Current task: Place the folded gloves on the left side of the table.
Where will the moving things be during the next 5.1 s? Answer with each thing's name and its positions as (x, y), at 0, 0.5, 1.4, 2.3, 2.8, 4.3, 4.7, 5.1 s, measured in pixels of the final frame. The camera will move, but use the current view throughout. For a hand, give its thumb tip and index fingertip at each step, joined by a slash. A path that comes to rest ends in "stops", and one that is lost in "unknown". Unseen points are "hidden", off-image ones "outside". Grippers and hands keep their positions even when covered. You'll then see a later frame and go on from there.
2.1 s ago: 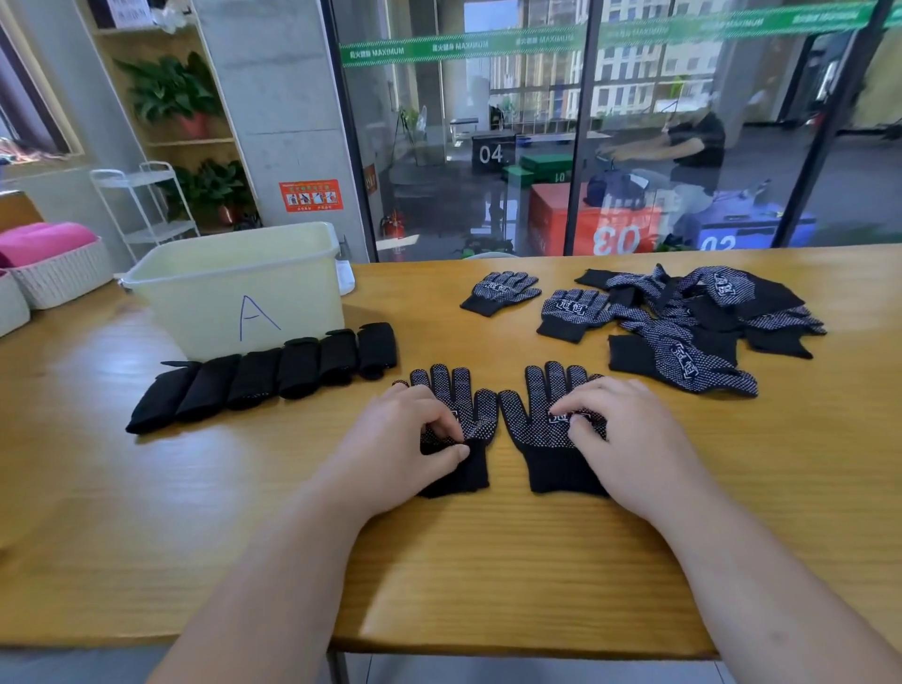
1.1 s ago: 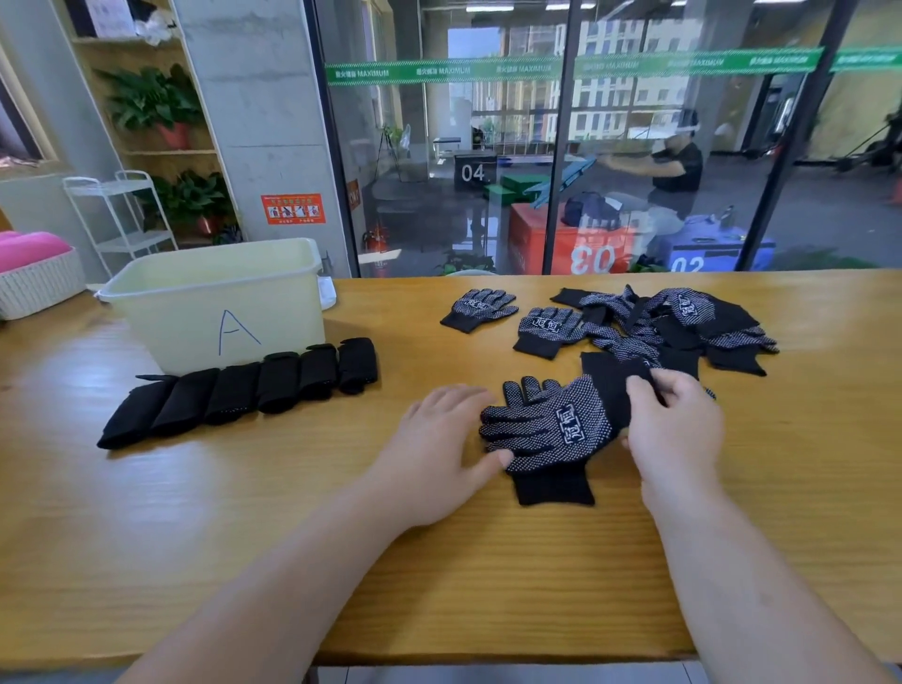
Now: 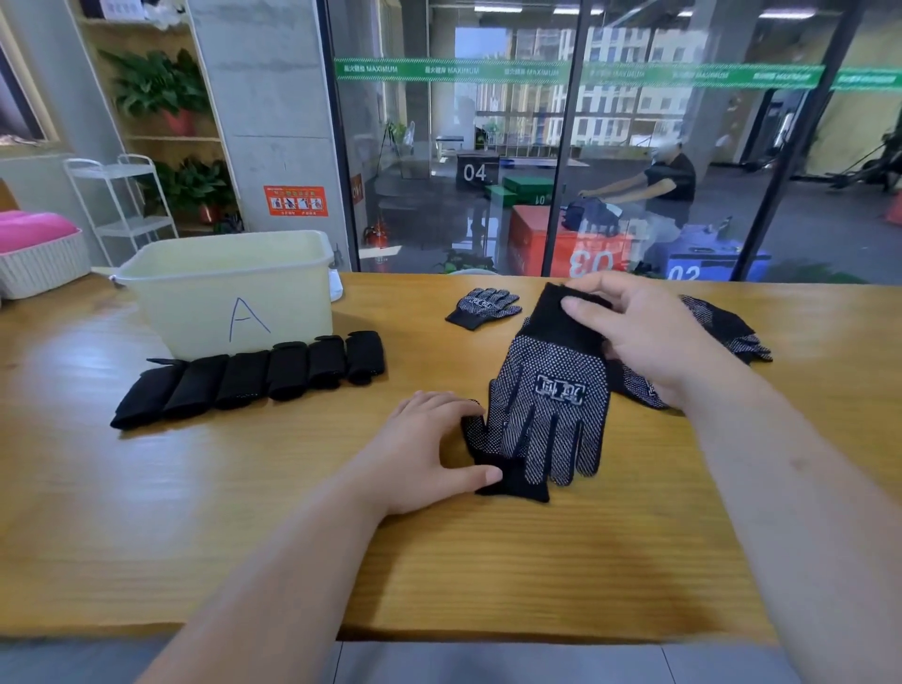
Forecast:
black dotted work glove: (555, 384) (515, 411) (517, 425) (519, 428) (517, 427) (484, 435) (484, 435) (498, 424)
black dotted work glove: (505, 458) (505, 458) (505, 458) hidden hidden hidden hidden (498, 432)
left hand: (498, 471)/(483, 406) (500, 476)/(476, 391) (504, 485)/(467, 372) (505, 472)/(480, 411) (508, 480)/(468, 404) (432, 400)/(437, 384) (476, 437)/(464, 396) (498, 485)/(485, 467)
right hand: (568, 301)/(557, 293) (515, 445)/(506, 437) (525, 463)/(515, 452) (518, 462)/(521, 431) (529, 426)/(546, 400) (439, 408)/(448, 373) (499, 442)/(498, 395) (520, 491)/(518, 461)

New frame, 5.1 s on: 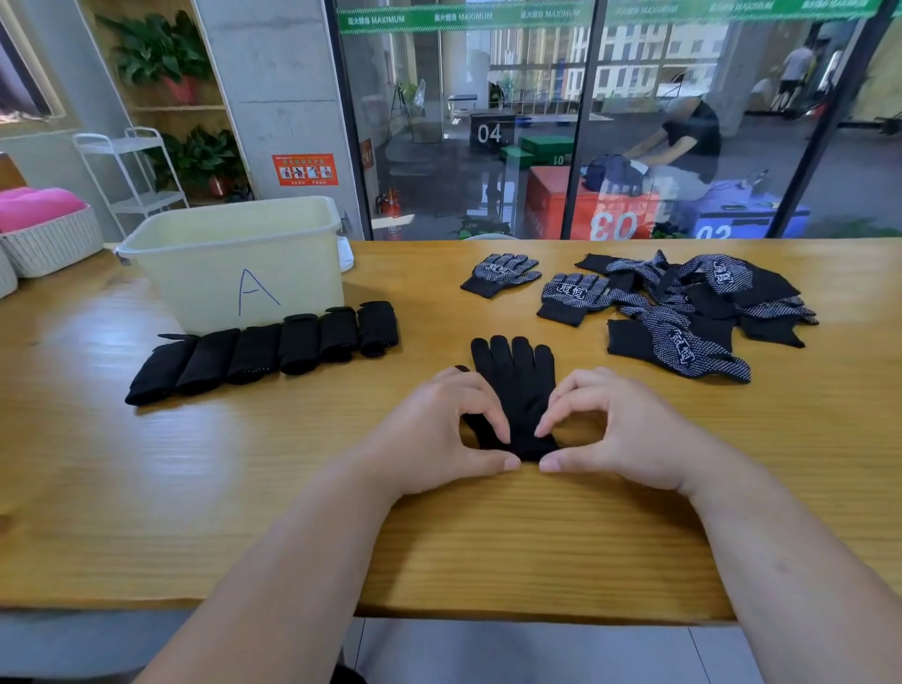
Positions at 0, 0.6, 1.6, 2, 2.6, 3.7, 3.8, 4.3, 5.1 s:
black dotted work glove: (519, 406) (515, 404) (509, 396) stops
left hand: (518, 460)/(505, 442) (504, 447)/(494, 447) (489, 419)/(491, 410) (492, 395)/(485, 370) (488, 396)/(490, 394) (483, 383)/(482, 356) (481, 383)/(481, 356) (494, 401)/(491, 376) (475, 368)/(472, 356)
right hand: (542, 467)/(540, 435) (539, 450)/(538, 438) (532, 427)/(533, 407) (532, 403)/(538, 373) (539, 399)/(526, 397) (542, 385)/(545, 368) (540, 385)/(545, 364) (545, 394)/(530, 379) (546, 387)/(545, 352)

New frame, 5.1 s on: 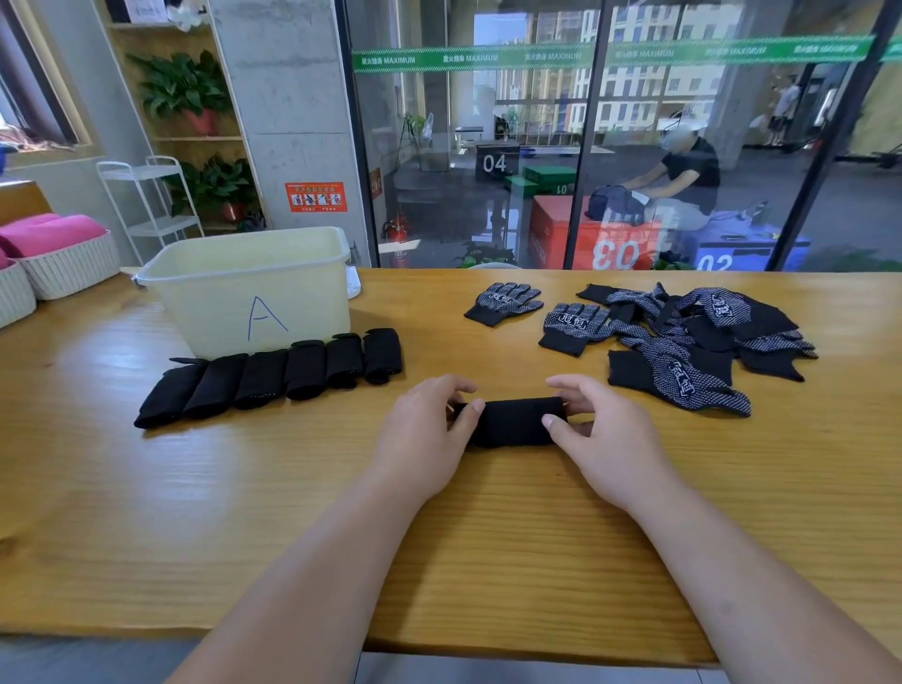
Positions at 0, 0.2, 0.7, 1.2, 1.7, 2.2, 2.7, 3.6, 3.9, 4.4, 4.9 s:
black dotted work glove: (512, 422) (516, 420) (514, 415) (511, 419) (479, 437) (418, 435) (281, 454) (184, 459) (173, 460) (134, 468) (134, 468)
black dotted work glove: (512, 422) (516, 420) (514, 415) (511, 419) (479, 437) (418, 435) (281, 454) (184, 459) (173, 460) (134, 468) (134, 468)
left hand: (478, 398)/(475, 385) (481, 402)/(485, 388) (514, 454)/(504, 391) (491, 429)/(494, 399) (451, 416)/(462, 401) (329, 437)/(336, 419) (170, 454)/(183, 434) (79, 442)/(91, 414) (86, 439)/(90, 413) (231, 439)/(231, 414) (479, 401)/(467, 372)
right hand: (547, 418)/(547, 383) (558, 417)/(550, 390) (520, 447)/(525, 390) (548, 421)/(523, 404) (510, 443)/(492, 432) (404, 454)/(396, 410) (228, 479)/(235, 431) (119, 479)/(134, 447) (112, 473)/(125, 440) (310, 423)/(321, 381) (508, 420)/(525, 380)

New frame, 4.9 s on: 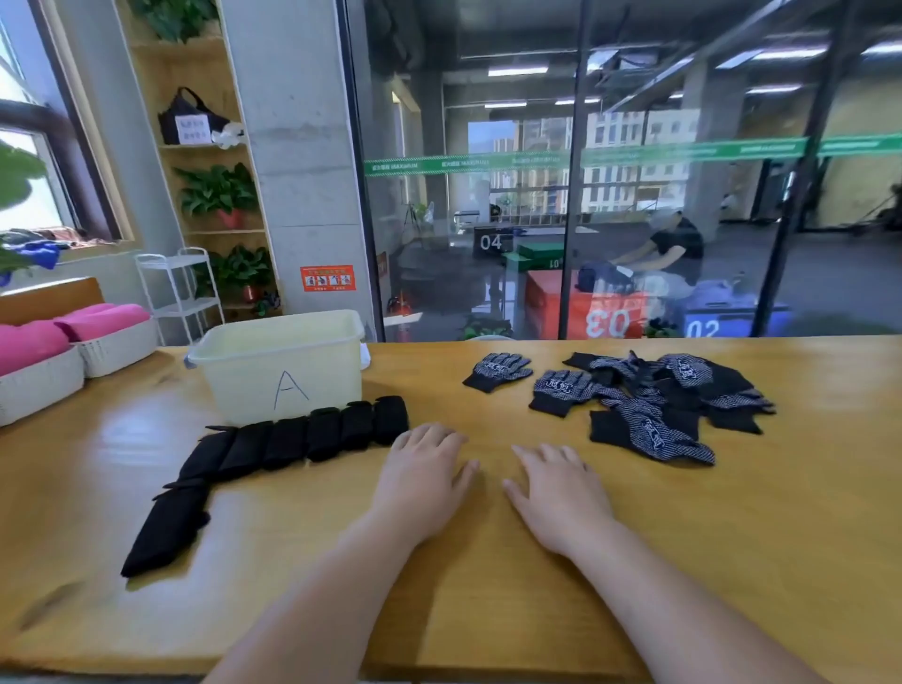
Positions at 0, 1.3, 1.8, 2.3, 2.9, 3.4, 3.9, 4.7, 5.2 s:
black dotted work glove: (564, 389) (564, 389) (529, 409) (483, 453) (473, 457) (472, 459) (470, 462) (456, 488) (450, 487)
black dotted work glove: (650, 434) (607, 441) (594, 440) (547, 444) (540, 422) (542, 418) (550, 456) (545, 478) (541, 489)
left hand: (477, 456)/(466, 432) (547, 421)/(550, 397) (522, 422)/(521, 433) (471, 468)/(483, 467) (470, 469)/(473, 463) (472, 474)/(477, 455) (480, 476)/(492, 449) (491, 462)/(477, 443) (486, 468)/(478, 437)
right hand: (503, 473)/(517, 438) (554, 447)/(558, 451) (552, 457)/(551, 455) (535, 483)/(535, 479) (560, 351)/(551, 358) (557, 422)/(558, 427) (539, 480)/(537, 450) (524, 485)/(529, 448) (531, 470)/(524, 444)

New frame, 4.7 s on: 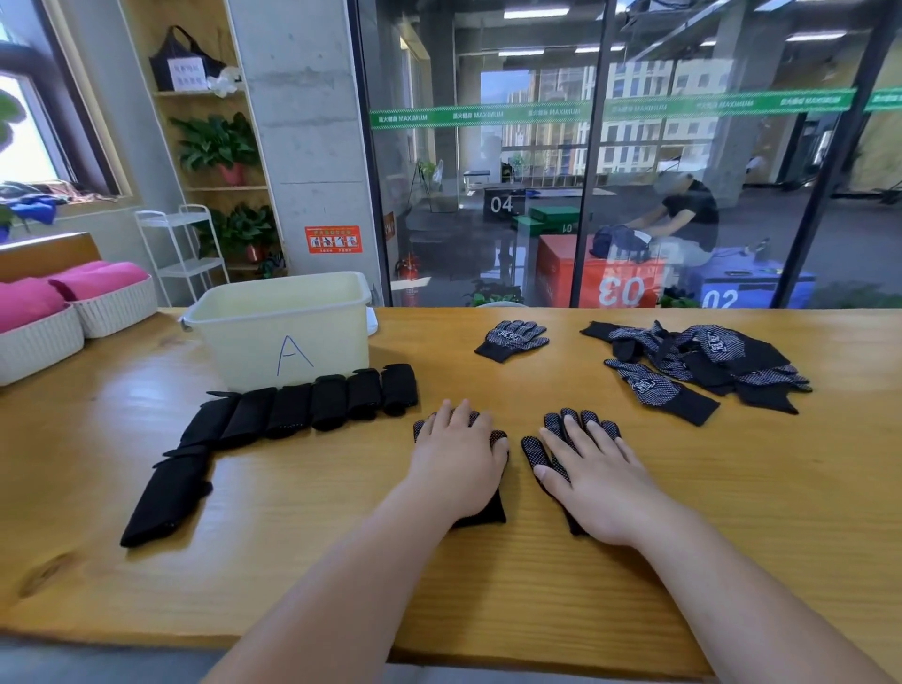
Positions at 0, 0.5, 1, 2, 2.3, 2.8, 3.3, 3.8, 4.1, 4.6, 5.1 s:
black dotted work glove: (465, 463) (459, 463) (459, 463) (493, 454) (569, 460) (630, 446) (594, 415) (552, 340) (524, 439) (524, 447) (526, 450)
left hand: (503, 437)/(487, 415) (498, 443)/(490, 410) (458, 473)/(460, 477) (476, 438)/(479, 443) (542, 430)/(546, 434) (557, 504)/(531, 428) (508, 495)/(492, 446) (512, 501)/(489, 450) (513, 499)/(489, 444) (514, 499)/(479, 434) (512, 498)/(478, 427)
right hand: (538, 462)/(544, 422) (548, 448)/(539, 419) (566, 482)/(549, 473) (553, 469)/(543, 452) (581, 451)/(579, 459) (719, 424)/(714, 423) (612, 358)/(595, 353) (555, 331)/(546, 321) (531, 470)/(520, 462) (533, 485)/(520, 470) (534, 494)/(519, 476)

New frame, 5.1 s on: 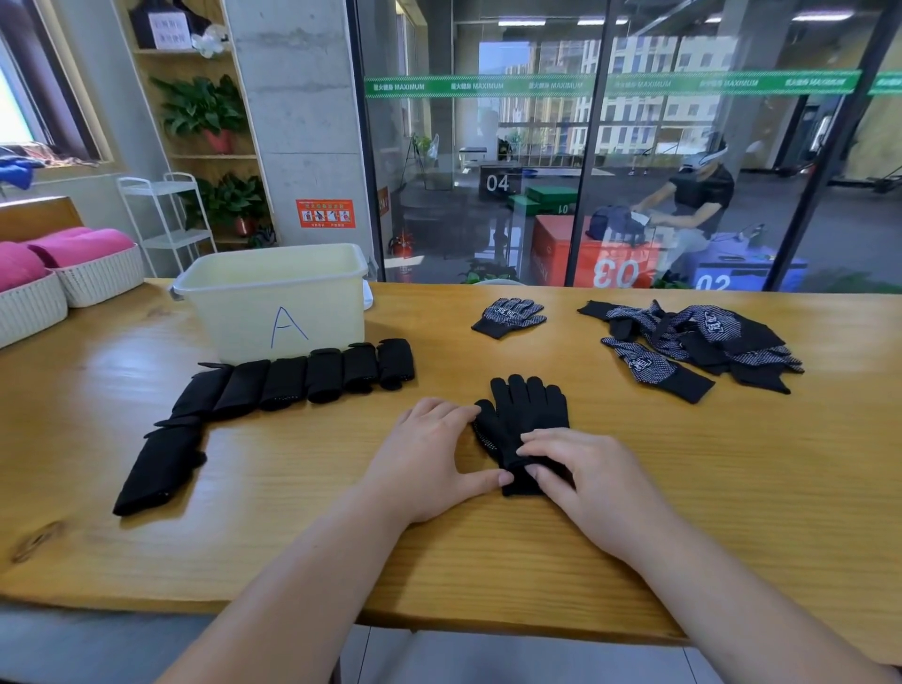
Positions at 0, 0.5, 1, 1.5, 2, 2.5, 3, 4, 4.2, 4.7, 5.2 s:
left hand: (511, 470)/(477, 401) (512, 474)/(477, 401) (515, 477)/(477, 402) (516, 482)/(489, 405) (518, 485)/(484, 412) (494, 434)/(467, 393) (463, 429)/(461, 399) (490, 448)/(471, 418) (489, 447)/(471, 418) (491, 449)/(469, 419) (461, 423)/(460, 403)
right hand: (532, 467)/(518, 450) (531, 472)/(520, 450) (537, 460)/(524, 445) (534, 461)/(521, 454) (495, 423)/(502, 388) (476, 408)/(497, 376) (491, 397)/(491, 369) (500, 466)/(501, 468) (497, 459)/(497, 460) (489, 441)/(479, 409) (472, 402)/(487, 372)

